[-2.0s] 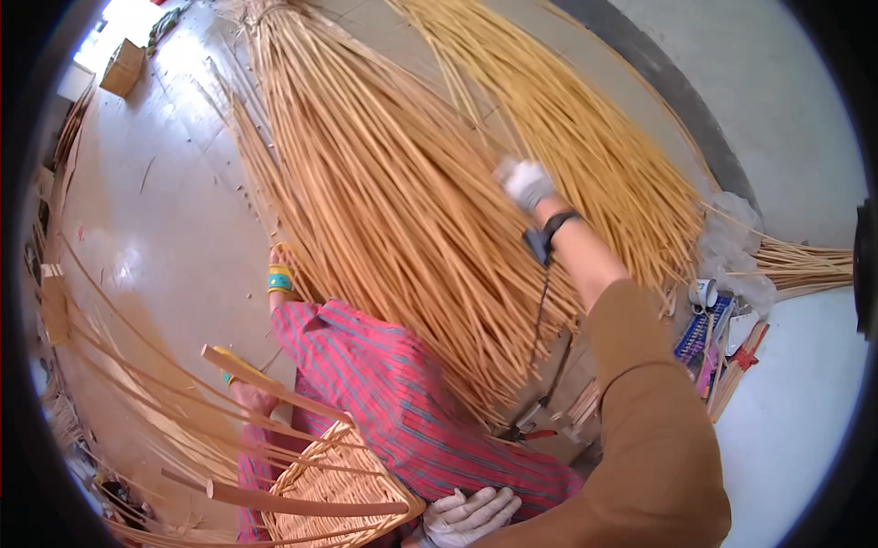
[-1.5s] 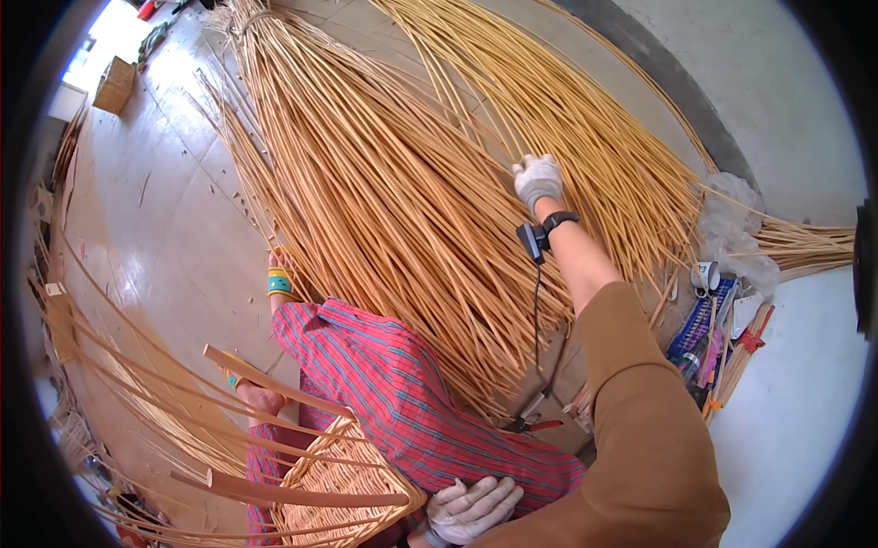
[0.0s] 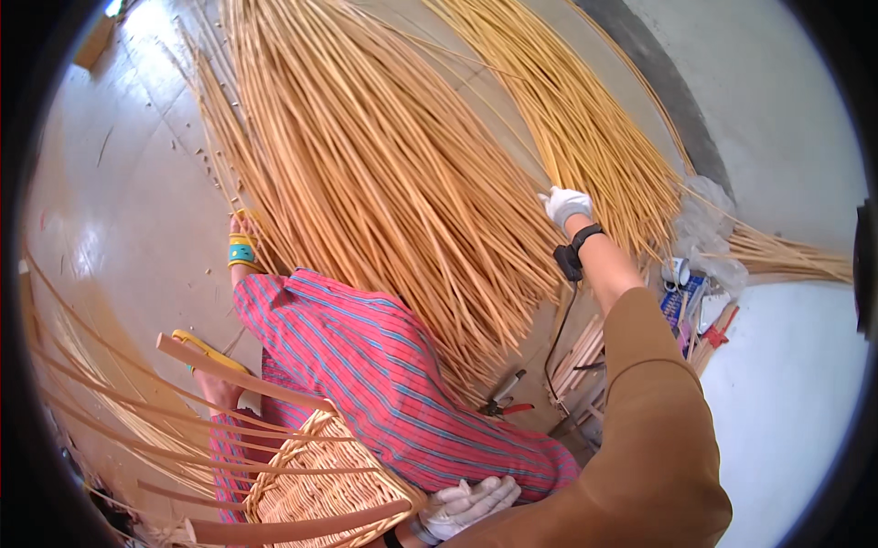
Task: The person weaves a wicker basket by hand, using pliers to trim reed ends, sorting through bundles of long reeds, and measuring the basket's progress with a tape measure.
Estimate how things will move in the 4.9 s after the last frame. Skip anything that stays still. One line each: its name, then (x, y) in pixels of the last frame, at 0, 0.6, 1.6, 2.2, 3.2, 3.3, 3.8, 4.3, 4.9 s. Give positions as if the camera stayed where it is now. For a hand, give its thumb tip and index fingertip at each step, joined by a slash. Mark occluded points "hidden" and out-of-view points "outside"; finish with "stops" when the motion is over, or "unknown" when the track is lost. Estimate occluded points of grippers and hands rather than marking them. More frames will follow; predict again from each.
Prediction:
bunch of long yellow reeds: hidden hidden (553, 145) (559, 147) (565, 71) (561, 65) (527, 169) (482, 198) (487, 235)
left hand: (476, 503)/(512, 489) (491, 504)/(506, 491) (483, 502)/(510, 486) (496, 487)/(512, 480) (496, 482)/(506, 479) (499, 480)/(509, 477) (496, 481)/(506, 480) (499, 484)/(510, 481) (550, 474)/(539, 470)
right hand: (540, 194)/(556, 196) (553, 199)/(589, 157) (551, 197)/(577, 166) (560, 203)/(571, 196) (643, 174)/(629, 127) (630, 189)/(623, 133) (548, 277)/(539, 278) (495, 295)/(474, 292) (518, 286)/(483, 292)

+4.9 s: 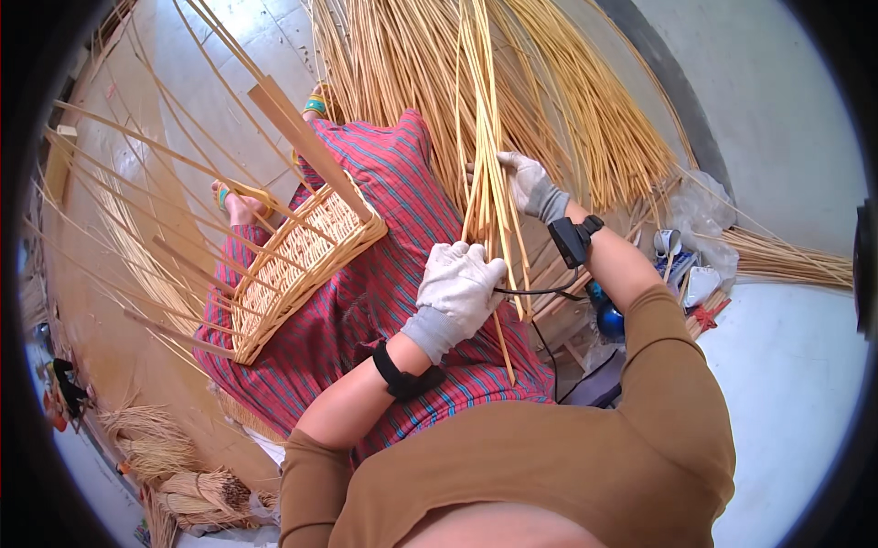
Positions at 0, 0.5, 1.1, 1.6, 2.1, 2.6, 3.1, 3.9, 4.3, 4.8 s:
bunch of long yellow reeds: (483, 110) (480, 100) (496, 67) (524, 101) (527, 103) (571, 94) (595, 137) (785, 231) hidden hidden
single pale reed: hidden hidden (460, 78) (461, 102) (494, 106) (494, 77) (494, 98) hidden hidden hidden
left hand: (501, 297)/(491, 278) (493, 244)/(483, 221) (496, 207)/(487, 175) (479, 168)/(476, 157) (492, 172)/(486, 157) (506, 184)/(503, 156) (520, 206)/(519, 181) (759, 379)/(767, 244) unknown
right hand: (500, 151)/(475, 155) (480, 158)/(450, 169) (489, 165)/(484, 171) (521, 181)/(520, 186) (532, 150)/(511, 157) (577, 187)/(587, 176) (592, 284)/(602, 265) (672, 381)/(718, 329) (536, 319)/(642, 187) (515, 237)/(520, 227)

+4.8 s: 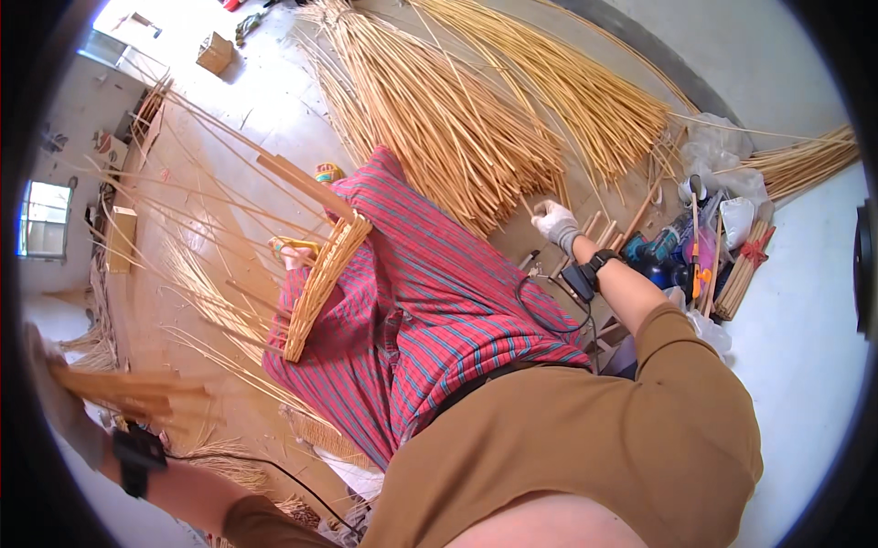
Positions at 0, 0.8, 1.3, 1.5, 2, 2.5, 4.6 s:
bunch of long yellow reeds: (217, 34) (297, 150) (359, 171) (362, 177) (371, 177) (346, 186) (383, 151)
few long yellow reeds: hidden (528, 112) (524, 101) (517, 102) (579, 109) (504, 109) hidden
right hand: (527, 217)/(532, 209) (619, 173)/(630, 165) (550, 191)/(572, 192) (550, 195)/(565, 198) (626, 188)/(634, 187) (544, 169)/(531, 174) (392, 220)/(381, 229)

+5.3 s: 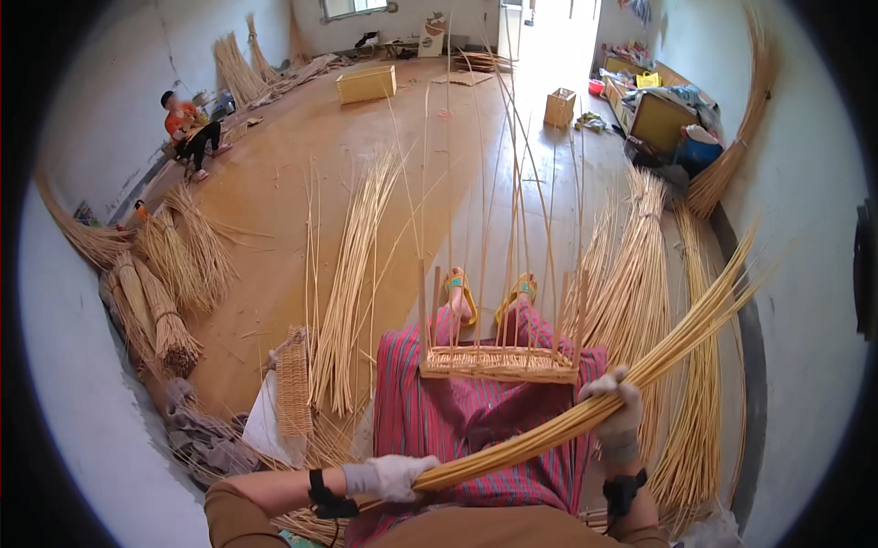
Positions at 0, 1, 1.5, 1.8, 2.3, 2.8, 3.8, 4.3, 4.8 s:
bunch of long yellow reeds: (576, 419) (484, 414) (467, 450) (461, 444) (451, 443) (451, 448) (507, 454) stops
long weaving reed: hidden hidden hidden hidden hidden (451, 423) (510, 370) (562, 365) (643, 329)
left hand: (422, 499)/(443, 471) (464, 412)/(469, 401) (485, 470)/(497, 434) (478, 433)/(481, 421) (415, 422)/(416, 410) (401, 422)/(397, 415) (430, 395)/(436, 389) (475, 417)/(484, 418) (482, 373)/(494, 350)
right hand: (623, 385)/(622, 369) (494, 493)/(479, 482) (623, 540)/(621, 525) (604, 542)/(590, 529) (596, 497)/(582, 491) (486, 422)/(478, 406) (556, 392)/(554, 367) (552, 372)/(551, 364) (622, 349)/(618, 350)

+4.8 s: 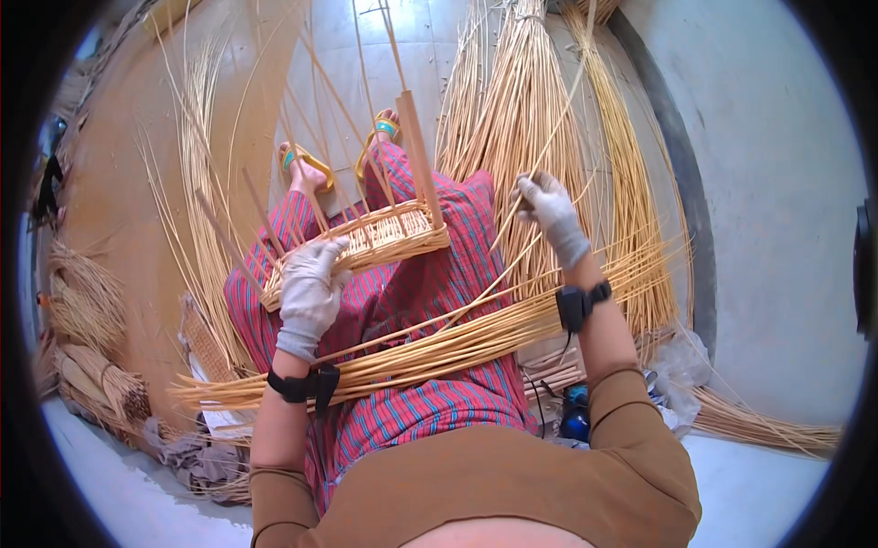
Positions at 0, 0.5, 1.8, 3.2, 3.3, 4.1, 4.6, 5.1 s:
unfinished wicker basket: (359, 247) (362, 257) (340, 275) (352, 252) stops
bunch of long yellow reeds: (460, 345) (460, 345) (460, 345) (460, 345) (460, 345) (460, 345) (417, 361) (430, 347)
long weaving reed: (546, 148) (540, 200) (406, 350) (318, 174) (316, 131) (506, 212) stops
long weaving reed: hidden hidden (449, 330) (449, 330) (449, 330) (479, 302) (489, 310) (419, 308)
left hand: (342, 271)/(343, 237) (358, 305)/(364, 278) (351, 311)/(361, 293) (392, 236)/(397, 245) (391, 230)/(399, 245) (373, 245)/(361, 221) (370, 365)/(379, 359) (351, 325)/(361, 333)
right hand: (522, 179)/(518, 179) (506, 247)/(517, 253) (525, 245)/(517, 231) (381, 153)/(361, 109) (368, 143)/(363, 92) (492, 282)/(498, 260) (692, 156)/(686, 160) (417, 301)/(407, 283)

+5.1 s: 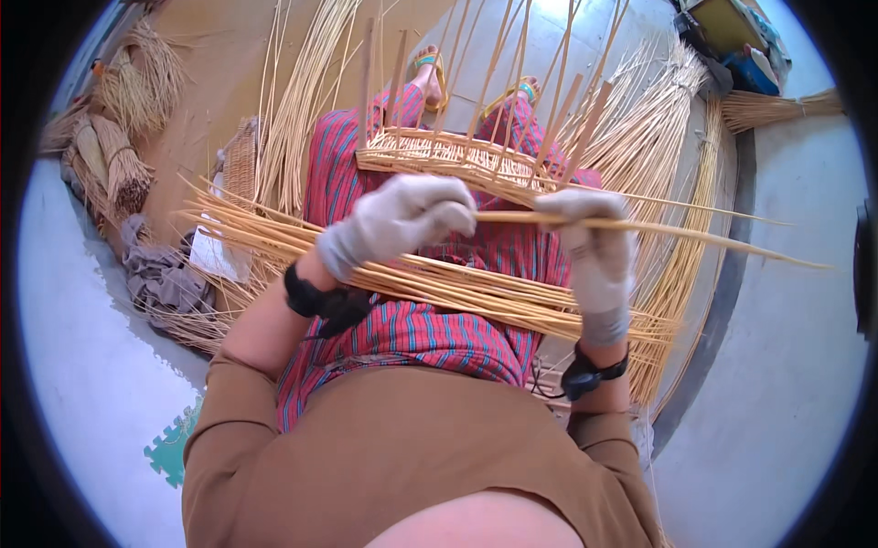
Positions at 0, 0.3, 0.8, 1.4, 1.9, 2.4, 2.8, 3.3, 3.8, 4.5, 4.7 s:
unfinished wicker basket: (460, 160) (460, 160) (466, 168) (456, 166) (457, 166) (459, 165) (456, 165) (452, 163) (460, 165) (457, 152) (476, 172)
long weaving reed: (652, 200) (652, 200) (652, 200) (652, 200) (652, 200) (652, 200) (652, 225) (572, 61) (627, 181) (635, 198) (635, 198)
long weaving reed: (604, 223) (587, 187) (606, 214) (614, 184) (633, 118) (627, 221) (657, 254) stops
left hand: (464, 216)/(461, 229) (437, 210)/(437, 204) (416, 170)/(417, 138) (477, 174)/(470, 177) (479, 165)/(470, 174) (495, 162)/(467, 173) (539, 178)/(531, 184) (533, 174)/(522, 179) (543, 186)/(538, 177) (493, 169)/(508, 126) (488, 198)/(510, 151)
right hand: (567, 225)/(566, 206) (595, 186)/(602, 180) (589, 208)/(592, 207) (578, 178)/(591, 171) (597, 109)/(601, 90) (577, 204)/(574, 195) (600, 208)/(614, 221) (544, 86)/(553, 56) (627, 183)/(637, 190) (516, 182)/(547, 158) (527, 209)/(542, 186)

